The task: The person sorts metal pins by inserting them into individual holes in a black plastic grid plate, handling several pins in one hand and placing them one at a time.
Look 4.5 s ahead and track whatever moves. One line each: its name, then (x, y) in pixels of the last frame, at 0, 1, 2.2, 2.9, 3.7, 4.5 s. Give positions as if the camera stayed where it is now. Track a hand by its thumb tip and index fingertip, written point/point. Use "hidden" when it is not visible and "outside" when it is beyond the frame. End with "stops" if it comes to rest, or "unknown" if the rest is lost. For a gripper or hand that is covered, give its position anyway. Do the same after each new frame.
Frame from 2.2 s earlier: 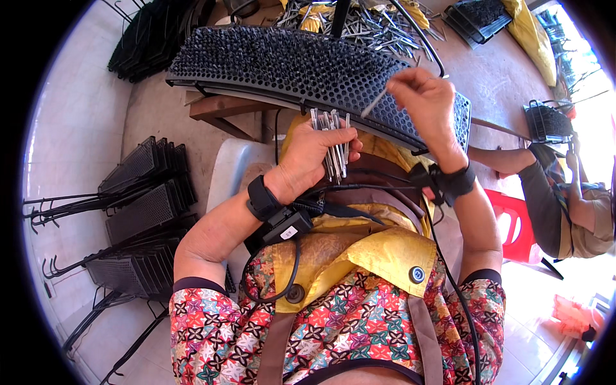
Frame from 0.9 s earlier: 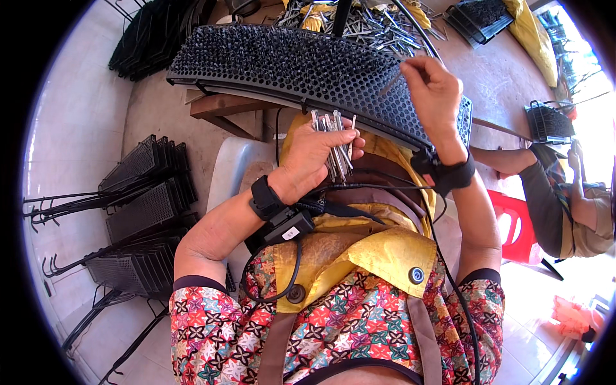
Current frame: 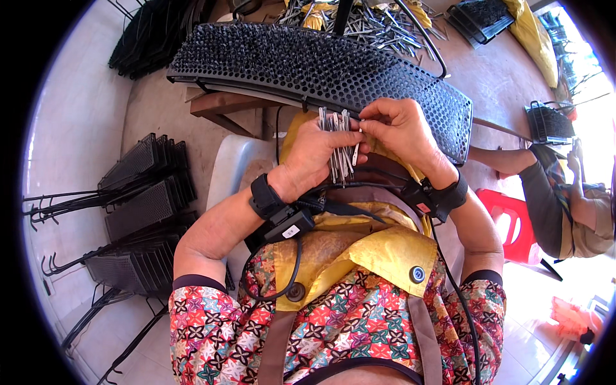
bundle of metal pins: (338, 146) (338, 145) (339, 182) (336, 142) (341, 161) (340, 171)
left hand: (358, 132)/(358, 126) (358, 131)/(357, 125) (353, 192)/(360, 173) (353, 138)/(351, 124) (361, 153)/(363, 144) (353, 166)/(350, 150)
right hand: (365, 123)/(365, 118) (362, 116)/(361, 107) (386, 141)/(387, 131) (353, 157)/(353, 147) (369, 142)/(371, 136) (398, 87)/(405, 82)

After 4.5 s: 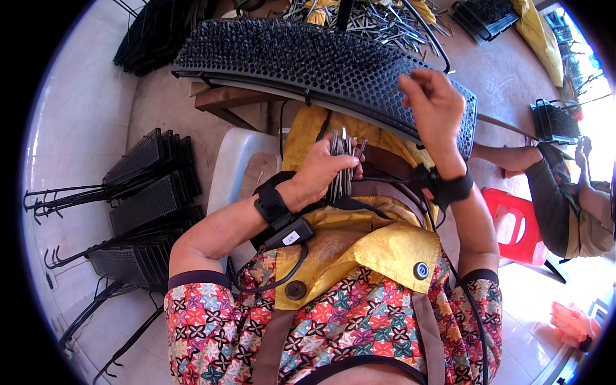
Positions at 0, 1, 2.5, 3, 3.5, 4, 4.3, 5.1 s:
bundle of metal pins: (343, 165) (335, 150) (335, 141) (334, 139) (334, 139) (335, 144) (336, 143) (333, 148)
left hand: (356, 159)/(353, 144) (354, 136)/(358, 132) (352, 126)/(353, 122) (348, 128)/(350, 118) (350, 125)/(350, 121) (352, 129)/(354, 128) (349, 133)/(354, 125) (349, 138)/(349, 130)
right hand: (400, 80)/(407, 76) (366, 66)/(366, 61) (360, 103)/(364, 98) (368, 55)/(373, 53) (359, 109)/(360, 105) (380, 56)/(385, 54) (374, 76)/(368, 69) (381, 111)/(380, 109)

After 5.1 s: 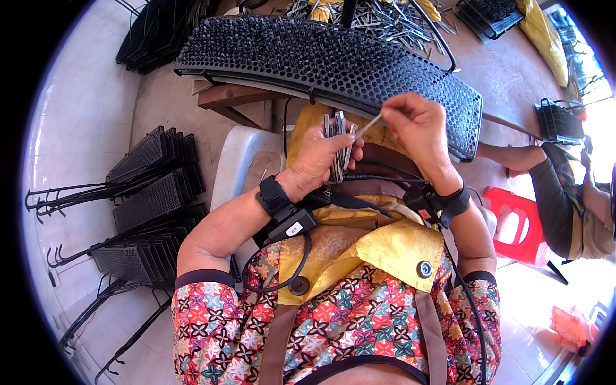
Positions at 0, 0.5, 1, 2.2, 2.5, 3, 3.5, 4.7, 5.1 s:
bundle of metal pins: (338, 146) (339, 145) (335, 142) (335, 166) (332, 162) (311, 123) (329, 130) (337, 135) (335, 134)
metal pin: hidden (326, 187) (326, 187) (360, 148) (367, 141) hidden hidden hidden hidden
left hand: (354, 136)/(354, 129) (352, 133)/(351, 132) (344, 126)/(345, 130) (349, 156)/(352, 152) (345, 151)/(348, 142) (321, 106)/(327, 97) (340, 120)/(343, 109) (354, 120)/(355, 118) (350, 117)/(351, 117)
right hand: (387, 110)/(386, 107) (374, 67)/(372, 62) (355, 78)/(355, 73) (364, 161)/(359, 157) (387, 139)/(389, 139) (377, 140)/(383, 144) (376, 148)/(377, 130) (365, 86)/(368, 77) (383, 65)/(385, 63)

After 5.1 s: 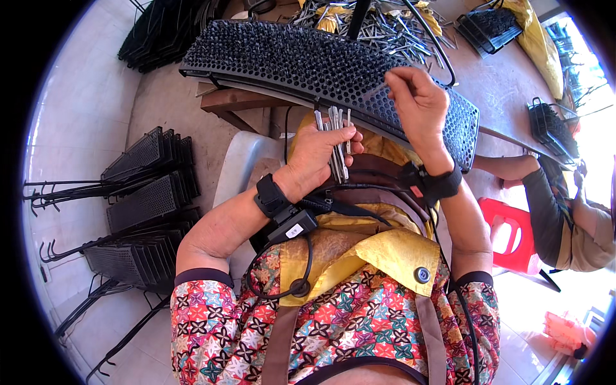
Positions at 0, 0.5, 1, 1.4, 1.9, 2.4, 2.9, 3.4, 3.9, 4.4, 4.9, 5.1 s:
left hand: (352, 128)/(353, 128) (354, 131)/(354, 132) (358, 130)/(358, 130) (355, 129)/(356, 130) (358, 130)/(360, 132) (351, 124)/(354, 129) (355, 129)/(355, 134) (357, 134)/(356, 138) (361, 133)/(363, 137) stops
right hand: (387, 79)/(388, 77) (361, 83)/(357, 76) (359, 110)/(361, 103) (378, 73)/(381, 70) (357, 110)/(357, 99) (385, 77)/(387, 74) (393, 81)/(394, 77) (360, 101)/(352, 89) (387, 104)/(391, 98) (374, 94)/(367, 84) (384, 102)/(386, 98) (389, 82)/(393, 78)

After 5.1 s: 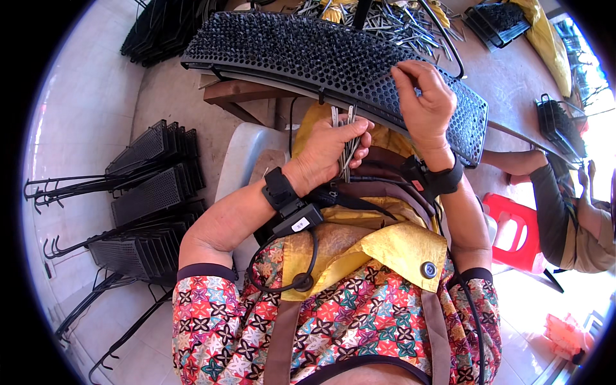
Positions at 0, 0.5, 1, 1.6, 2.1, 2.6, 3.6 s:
bundle of metal pins: (346, 142) (349, 144) (350, 144) (354, 147) (351, 146) (349, 144) (378, 120)
left hand: (364, 121)/(369, 128) (368, 123)/(375, 131) (371, 125)/(376, 133) (375, 128)/(381, 136) (371, 125)/(378, 134) (369, 123)/(375, 133) (397, 122)/(401, 120)
right hand: (396, 72)/(400, 68) (377, 88)/(370, 77) (374, 81)/(373, 78) (372, 111)/(372, 107) (372, 82)/(373, 75) (357, 86)/(364, 81) (363, 173)/(368, 169)

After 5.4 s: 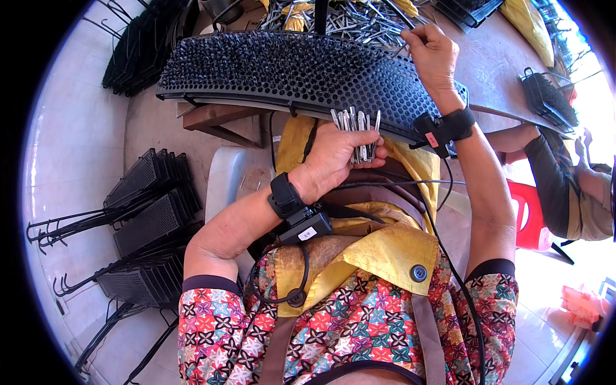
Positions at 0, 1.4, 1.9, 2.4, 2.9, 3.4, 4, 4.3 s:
bundle of metal pins: (360, 136) (359, 135) (360, 135) (391, 129) (413, 149) (412, 148) (424, 156) (429, 162)
left hand: (375, 133)/(378, 134) (371, 133)/(375, 131) (375, 133)/(377, 132) (418, 137)/(422, 131) (440, 170)/(438, 167) (435, 156)/(438, 165) (455, 153)/(459, 165) (457, 165)/(454, 187)
right hand: (402, 33)/(411, 36) (401, 33)/(413, 39) (382, 52)/(393, 52) (434, 25)/(420, 33) (401, 38)/(402, 45) (384, 93)/(387, 84) (394, 113)/(397, 102) (406, 102)/(407, 93)

